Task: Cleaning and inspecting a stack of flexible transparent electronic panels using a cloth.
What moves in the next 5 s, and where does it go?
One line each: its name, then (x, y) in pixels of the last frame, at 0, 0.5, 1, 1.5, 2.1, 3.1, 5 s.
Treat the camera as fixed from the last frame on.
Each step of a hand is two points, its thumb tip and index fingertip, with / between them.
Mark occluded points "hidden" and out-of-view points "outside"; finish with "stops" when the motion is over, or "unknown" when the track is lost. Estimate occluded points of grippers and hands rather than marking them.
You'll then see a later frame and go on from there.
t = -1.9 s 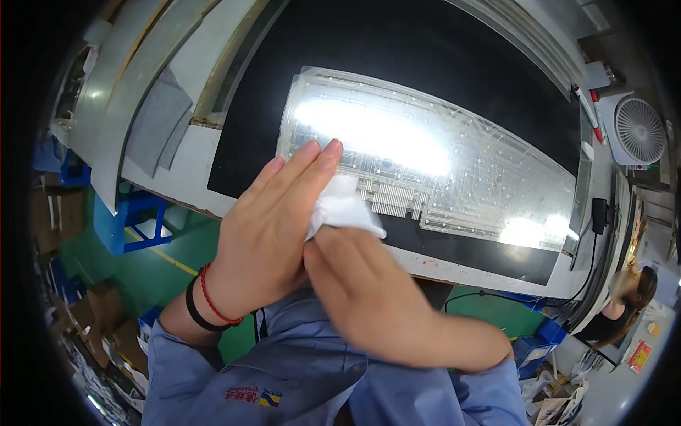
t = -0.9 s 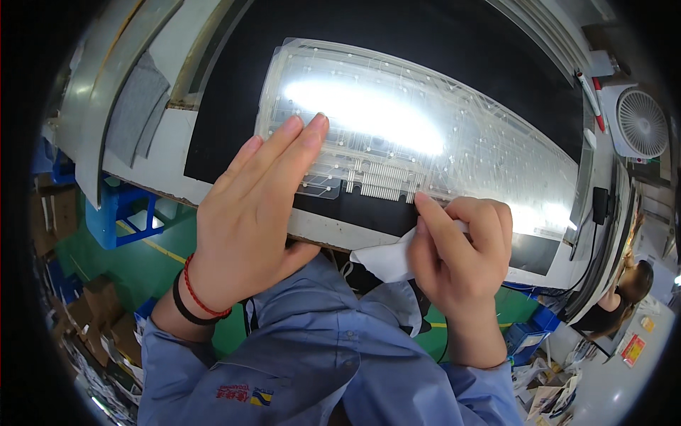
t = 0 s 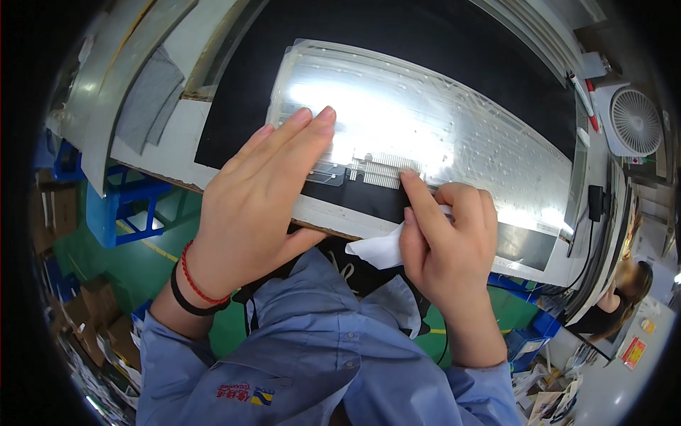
white cleaning cloth: (383, 247) (379, 252) (342, 247) (427, 244) (530, 249) (462, 211) (426, 205)
left hand: (315, 218)/(324, 127) (300, 176)/(313, 116) (299, 156)/(306, 124) (299, 142)/(307, 121) (275, 142)/(297, 113) (296, 144)/(305, 108) (293, 150)/(304, 108)
right hand: (408, 219)/(406, 175) (408, 220)/(405, 177) (371, 216)/(358, 174) (411, 253)/(472, 242) (540, 240)/(550, 228) (431, 232)/(422, 189) (408, 227)/(384, 177)

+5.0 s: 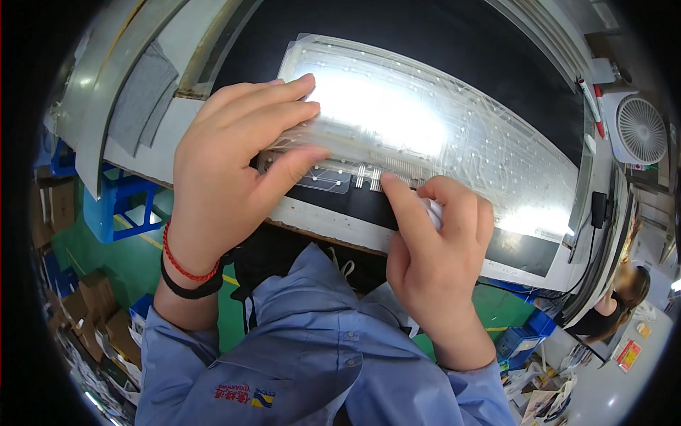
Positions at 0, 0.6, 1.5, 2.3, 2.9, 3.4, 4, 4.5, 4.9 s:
stack of transparent circuit panels: (428, 138) (430, 140) (428, 140) (447, 147) (426, 139) (418, 132) (413, 126) stops
white cleaning cloth: (432, 212) (428, 205) (425, 208) (581, 223) stops
small white scraper tool: (589, 143) (589, 143) (589, 143) (589, 143) (459, 250) (383, 192) (392, 221) (378, 190) (379, 198)
left hand: (294, 152)/(307, 108) (300, 175)/(308, 108) (303, 170)/(305, 110) (310, 153)/(299, 110) (320, 143)/(304, 107) (329, 148)/(310, 108) stops
right hand: (413, 233)/(391, 183) (409, 233)/(389, 173) (395, 227)/(383, 169) (591, 151)/(597, 135) (457, 264)/(456, 231) (379, 215)/(372, 167) (400, 235)/(382, 194) (390, 213)/(374, 175) (388, 221)/(377, 183)

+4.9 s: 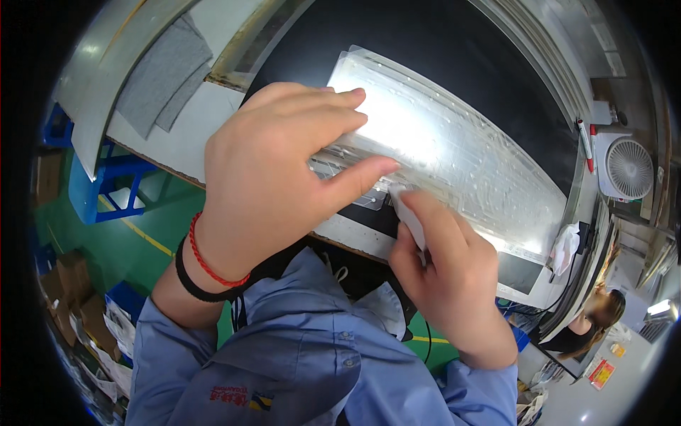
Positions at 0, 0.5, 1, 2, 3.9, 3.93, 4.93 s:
stack of transparent circuit panels: (445, 155) (443, 162) (445, 163) (443, 164) (459, 180) stops
white cleaning cloth: (564, 248) (564, 248) (564, 248) hidden (280, 305) (281, 314) (312, 299)
small white scraper tool: (409, 216) (414, 233) (407, 220) (545, 217) (570, 161) stops
left hand: (364, 162)/(357, 119) (364, 168)/(356, 122) (364, 170)/(361, 121) (357, 168)/(355, 123) (361, 146)/(352, 118) (363, 144)/(353, 117) (348, 164)/(353, 123)
right hand: (408, 236)/(407, 202) (412, 249)/(409, 213) (403, 249)/(407, 207) (533, 221)/(546, 193) (320, 311)/(306, 283) (306, 333)/(293, 304) (343, 318)/(337, 293)

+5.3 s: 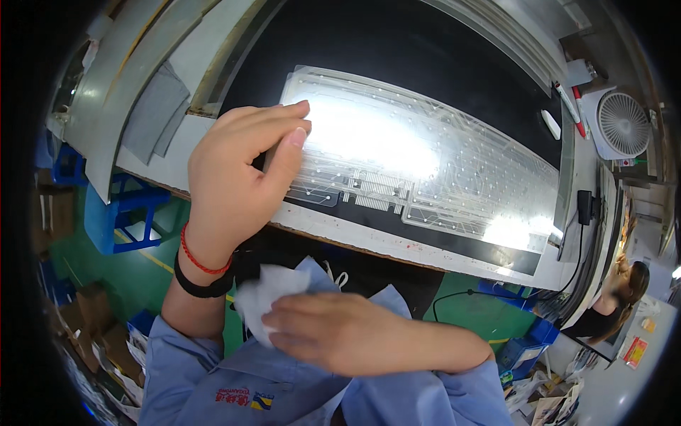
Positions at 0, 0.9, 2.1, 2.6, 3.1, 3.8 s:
stack of transparent circuit panels: (417, 162) (404, 151) (395, 209) (407, 234) (439, 246) (605, 286)
white cleaning cloth: (268, 298) (565, 229) (572, 240) stops
left hand: (288, 137)/(298, 125) (272, 150)/(281, 119) (201, 202)/(240, 239) (238, 215)/(259, 223) (252, 189)/(250, 136) (162, 146)/(163, 104)
right hand: (321, 316)/(292, 294) (574, 226)/(568, 222) (530, 271)/(509, 281) (537, 279)/(529, 271) (538, 277)/(553, 255) (588, 319)/(592, 316)

